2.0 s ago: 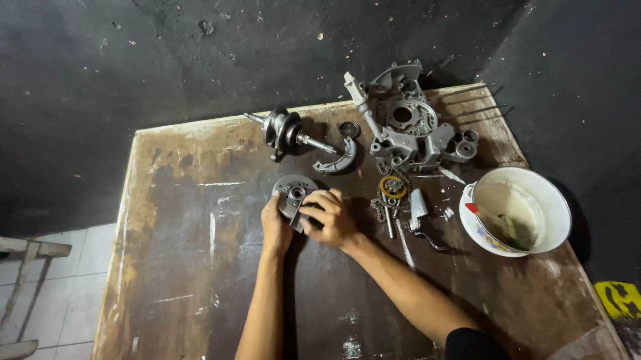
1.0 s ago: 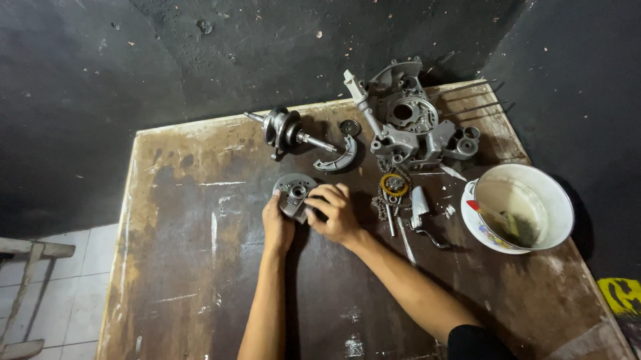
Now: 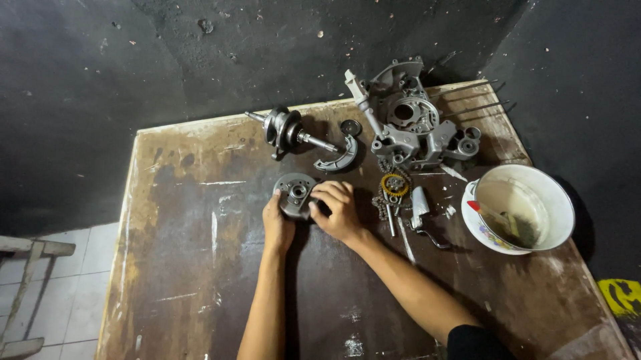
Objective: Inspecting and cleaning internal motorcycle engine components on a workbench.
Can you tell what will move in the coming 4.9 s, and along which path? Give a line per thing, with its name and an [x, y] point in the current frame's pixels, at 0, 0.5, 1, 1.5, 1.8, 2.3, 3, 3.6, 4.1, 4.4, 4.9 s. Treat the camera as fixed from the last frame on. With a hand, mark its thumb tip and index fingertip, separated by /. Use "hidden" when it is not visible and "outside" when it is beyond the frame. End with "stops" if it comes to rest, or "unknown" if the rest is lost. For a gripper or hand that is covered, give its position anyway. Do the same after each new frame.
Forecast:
small dark gray sanding block: [317, 203] [306, 214] [306, 210] [315, 203] [314, 202] [314, 205] [316, 203] [317, 203] [312, 208] [313, 208] [306, 214]
right hand: [312, 203]/[313, 196] [306, 212]/[309, 204] [305, 210]/[308, 202] [310, 202]/[313, 196] [309, 204]/[313, 196] [309, 205]/[311, 199] [314, 200]/[313, 197] [310, 203]/[313, 195] [308, 210]/[309, 202] [309, 208]/[311, 199] [305, 215]/[307, 207]

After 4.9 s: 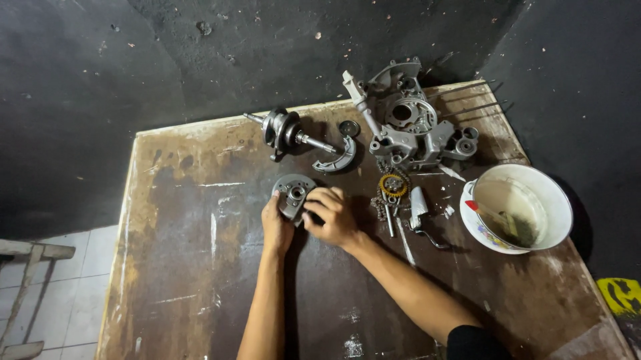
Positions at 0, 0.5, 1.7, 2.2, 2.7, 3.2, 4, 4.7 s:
small dark gray sanding block: [306, 214] [319, 202] [308, 210] [309, 209] [314, 207] [306, 212] [318, 203] [311, 207]
right hand: [304, 215]/[306, 207] [312, 202]/[314, 193] [307, 210]/[308, 201] [307, 209]/[310, 201] [309, 208]/[311, 198] [304, 214]/[307, 203] [311, 203]/[313, 195] [307, 208]/[308, 199]

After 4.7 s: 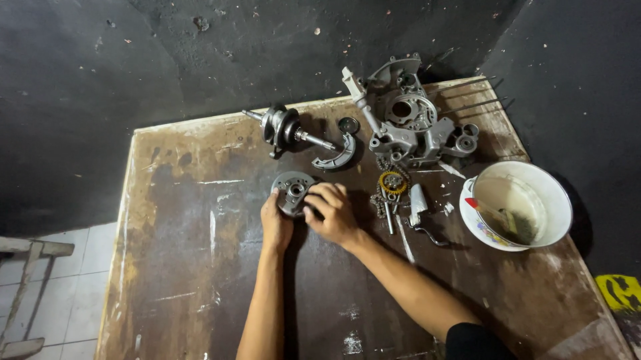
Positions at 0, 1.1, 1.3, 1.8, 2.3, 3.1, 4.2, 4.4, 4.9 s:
small dark gray sanding block: [309, 207] [311, 212] [307, 214] [312, 212] [301, 222] [307, 212] [303, 218] [311, 212] [305, 217]
right hand: [306, 208]/[307, 199] [298, 224]/[306, 204] [302, 225]/[304, 208] [298, 223]/[306, 199] [300, 228]/[298, 215] [296, 223]/[303, 197] [301, 228]/[300, 211] [297, 223]/[307, 195] [297, 220]/[300, 211]

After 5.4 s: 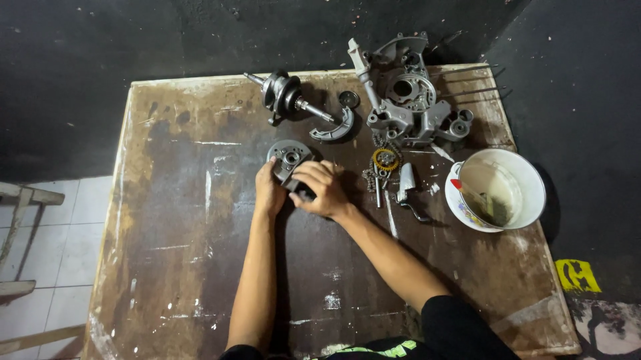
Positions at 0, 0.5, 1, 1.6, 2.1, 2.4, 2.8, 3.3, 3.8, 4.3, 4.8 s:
small dark gray sanding block: [297, 185] [313, 173] [296, 184] [296, 180] [309, 176] [312, 175] [297, 184] [310, 174] [299, 181] [305, 177] [308, 174]
right hand: [293, 192]/[294, 178] [299, 179]/[308, 161] [295, 192]/[296, 178] [294, 190]/[296, 174] [293, 191]/[303, 166] [294, 186]/[306, 161] [290, 197]/[296, 175] [296, 183]/[306, 163] [293, 191]/[298, 174] [293, 189]/[302, 166] [296, 184]/[306, 165]

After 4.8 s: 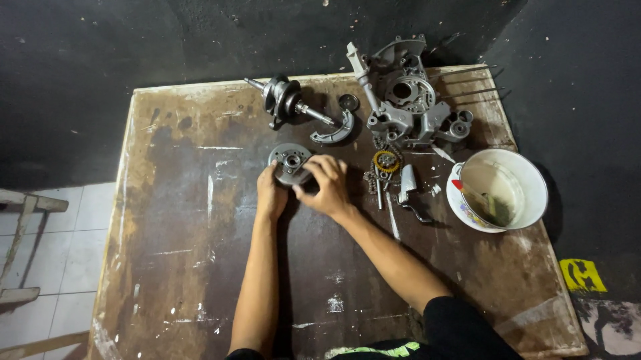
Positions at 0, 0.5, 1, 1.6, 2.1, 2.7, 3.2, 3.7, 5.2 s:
right hand: [297, 187]/[306, 168] [294, 194]/[300, 177] [293, 192]/[303, 166] [295, 190]/[305, 165] [292, 199]/[297, 176] [294, 197]/[300, 176] stops

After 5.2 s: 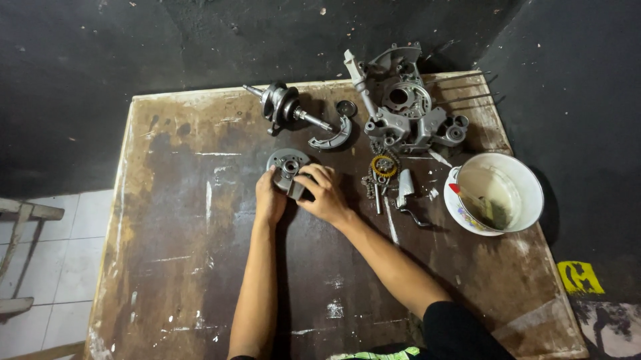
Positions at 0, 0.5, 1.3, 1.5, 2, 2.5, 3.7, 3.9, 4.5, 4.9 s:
small dark gray sanding block: [299, 188] [303, 186] [310, 182] [300, 191] [312, 178] [304, 184] [300, 189] [306, 180] [308, 182] [296, 194]
right hand: [293, 199]/[295, 180] [294, 196]/[300, 176] [292, 197]/[305, 166] [290, 206]/[296, 180] [295, 192]/[306, 165] [293, 197]/[301, 174] [293, 198]/[295, 182] [297, 191]/[304, 171] [298, 190]/[305, 174] [290, 209]/[295, 186]

